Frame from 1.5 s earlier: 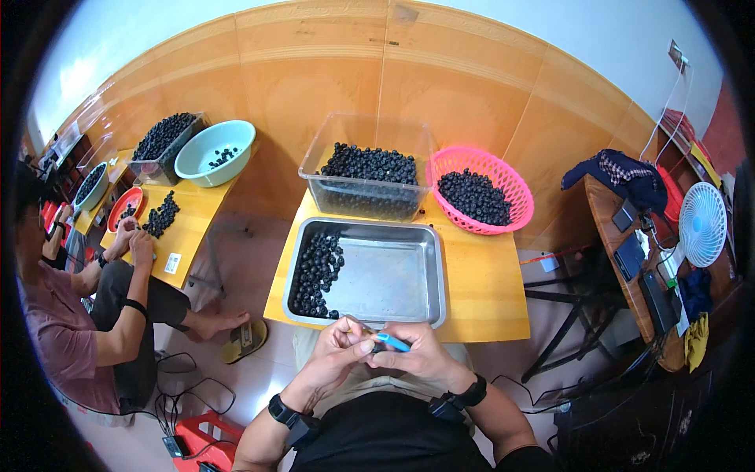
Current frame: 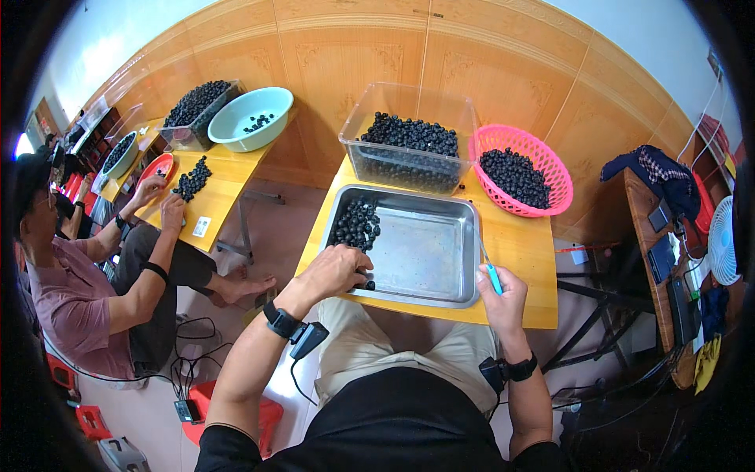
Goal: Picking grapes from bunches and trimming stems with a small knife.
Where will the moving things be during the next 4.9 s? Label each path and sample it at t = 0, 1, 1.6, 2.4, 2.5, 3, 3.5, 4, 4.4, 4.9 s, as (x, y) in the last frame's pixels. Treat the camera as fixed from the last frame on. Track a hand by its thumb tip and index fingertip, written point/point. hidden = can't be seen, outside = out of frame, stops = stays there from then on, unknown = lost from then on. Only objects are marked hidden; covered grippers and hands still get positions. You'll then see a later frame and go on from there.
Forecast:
small knife with blue handle: (490, 268) (459, 285) (422, 285) (422, 286) (416, 288) (413, 293) (425, 281) (411, 301) (410, 304) (419, 297)
dark grape: hidden (391, 264) (413, 285) (404, 285) (402, 283) (403, 284) (394, 287) (396, 287) (392, 288) (405, 301)
left hand: (363, 280)/(366, 268) (389, 270)/(392, 266) (403, 283)/(409, 279) (395, 284)/(400, 283) (393, 281)/(399, 281) (393, 283)/(399, 280) (385, 286)/(391, 284) (385, 289)/(390, 283) (382, 290)/(388, 284) (392, 299)/(399, 296)
right hand: (479, 274)/(481, 269) (449, 290)/(448, 287) (410, 294)/(414, 280) (421, 293)/(416, 288) (422, 296)/(418, 286) (417, 303)/(420, 286) (429, 290)/(427, 279) (415, 313)/(416, 291) (412, 316)/(416, 294) (412, 311)/(410, 292)

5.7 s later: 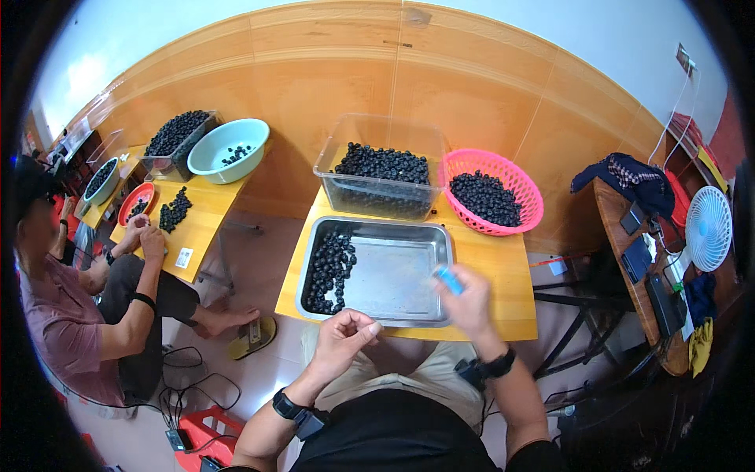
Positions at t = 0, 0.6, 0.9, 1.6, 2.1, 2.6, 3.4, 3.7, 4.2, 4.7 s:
small knife with blue handle: (441, 274) (466, 261) (465, 280) (406, 298) (395, 306) (392, 319) (403, 308) (392, 319) (443, 268) (474, 247)
dark grape: hidden hidden hidden (382, 294) (387, 307) (380, 311) (372, 319) (383, 326) hidden hidden
left hand: (374, 326)/(373, 326) (346, 290)/(339, 282) (348, 280)/(345, 273) (378, 299)/(381, 291) (380, 309)/(390, 302) (370, 313)/(376, 306) (363, 321)/(364, 319) (373, 328)/(375, 324) (375, 326)/(371, 320) (341, 308)/(334, 300)
right hand: (432, 282)/(437, 274) (460, 269)/(464, 260) (457, 289)/(458, 283) (402, 309)/(404, 298) (388, 317)/(390, 299) (395, 328)/(397, 308) (407, 317)/(405, 302) (385, 333)/(380, 316) (435, 275)/(441, 264) (469, 251)/(477, 240)

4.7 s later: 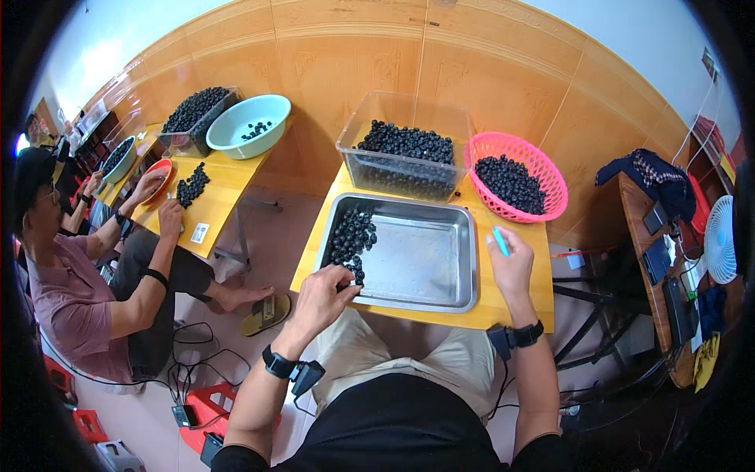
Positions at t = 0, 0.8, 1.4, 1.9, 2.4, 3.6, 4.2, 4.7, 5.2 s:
small knife with blue handle: (497, 234) (464, 281) (430, 294) (412, 301) (430, 286) (408, 311) (516, 205) (486, 268) (469, 280)
dark grape: hidden hidden (387, 279) (392, 287) (383, 300) hidden hidden hidden hidden
left hand: (357, 289)/(350, 281) (374, 281)/(371, 273) (379, 277)/(385, 270) (384, 288)/(391, 282) (374, 299)/(379, 295) (392, 313)/(394, 309) (363, 292)/(358, 290) (363, 273)/(359, 263) (367, 267)/(365, 263)
right hand: (491, 237)/(499, 226) (456, 287)/(458, 281) (427, 302)/(428, 293) (413, 312)/(417, 296) (425, 298)/(428, 285) (405, 323)/(403, 300) (512, 212)/(517, 208) (477, 275)/(477, 274) (462, 287)/(461, 287)

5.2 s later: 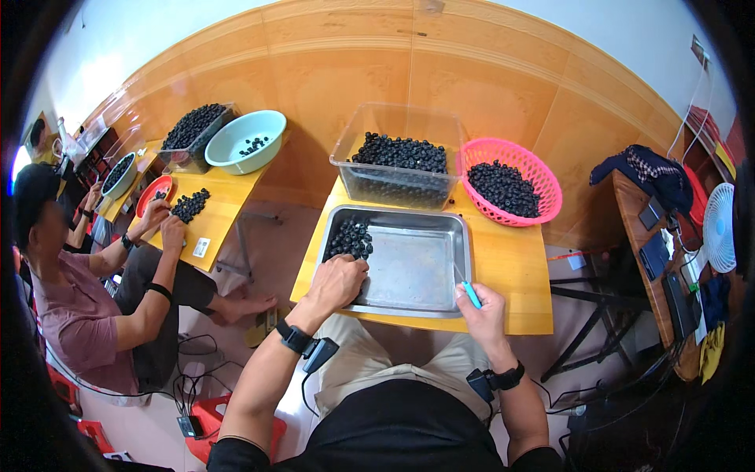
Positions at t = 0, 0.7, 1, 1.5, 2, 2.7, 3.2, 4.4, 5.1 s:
small knife with blue handle: (465, 284) (410, 296) (416, 294) (423, 286) (405, 308) (417, 295) (403, 316) (416, 303) (499, 250)
dark grape: hidden (401, 297) (401, 303) (405, 308) (394, 301) (391, 316) (385, 309) hidden hidden
left hand: (364, 275)/(362, 271) (392, 294)/(406, 297) (394, 299)/(405, 295) (397, 309)/(404, 301) (386, 303)/(390, 297) (382, 315)/(388, 309) (376, 311)/(382, 304) (393, 317)/(402, 311) (356, 291)/(354, 280)
right hand: (458, 292)/(458, 292) (401, 303)/(403, 294) (405, 303)/(404, 299) (413, 299)/(410, 295) (410, 316)/(410, 300) (416, 307)/(418, 292) (406, 326)/(406, 305) (417, 310)/(419, 292) (493, 253)/(501, 242)

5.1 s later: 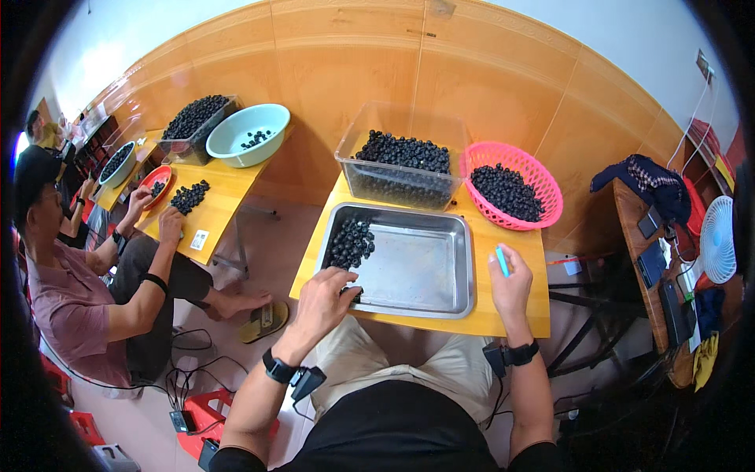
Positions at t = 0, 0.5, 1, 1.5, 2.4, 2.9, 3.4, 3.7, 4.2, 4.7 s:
small knife with blue handle: (499, 253) (484, 283) (465, 293) (415, 300) (412, 305) (408, 310) (438, 288) (410, 309) (412, 310) (406, 316)
left hand: (356, 290)/(354, 279) (361, 297)/(362, 286) (368, 281)/(371, 275) (388, 293)/(392, 292) (388, 299)/(397, 298) (386, 301)/(393, 295) (383, 303)/(393, 307) (380, 300)/(390, 301) (383, 306)/(391, 304) (396, 316)/(400, 308)
right hand: (494, 256)/(502, 245) (476, 290)/(480, 280) (457, 300)/(459, 295) (407, 311)/(411, 297) (413, 314)/(414, 300) (409, 320)/(413, 302) (431, 300)/(434, 291) (412, 319)/(416, 302) stops

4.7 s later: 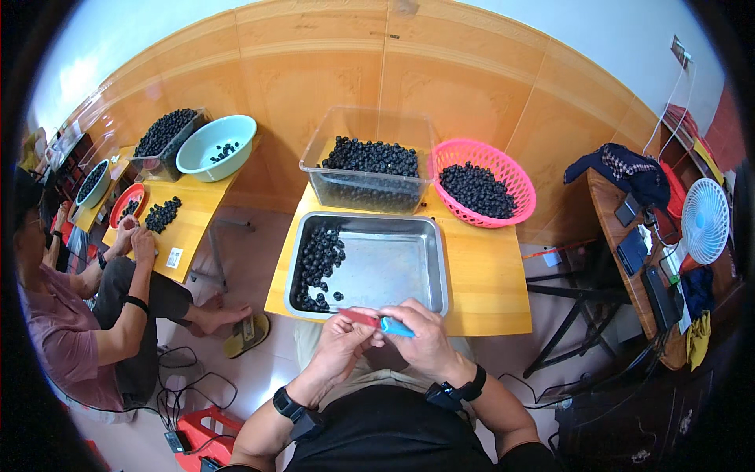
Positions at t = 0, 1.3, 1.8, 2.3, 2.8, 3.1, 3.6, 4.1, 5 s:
small knife with blue handle: (381, 323) (443, 289) (393, 305) (379, 314) (377, 316) (408, 291) (373, 321) (384, 311) (501, 197)
dark grape: hidden hidden (361, 294) (368, 301) (365, 305) (355, 311) (359, 308) (362, 316) hidden
left hand: (372, 323)/(375, 315) (347, 296)/(350, 286) (354, 291)/(357, 293) (359, 302)/(367, 299) (354, 305)/(363, 301) (345, 304)/(355, 309) (349, 307)/(355, 307) (351, 309)/(361, 313) (351, 312)/(346, 312)
right hand: (387, 325)/(388, 307) (432, 295)/(433, 288) (388, 316)/(392, 302) (379, 325)/(383, 309) (376, 328)/(381, 310) (399, 306)/(402, 295) (374, 334)/(378, 313) (382, 326)/(386, 309) (486, 206)/(498, 195)

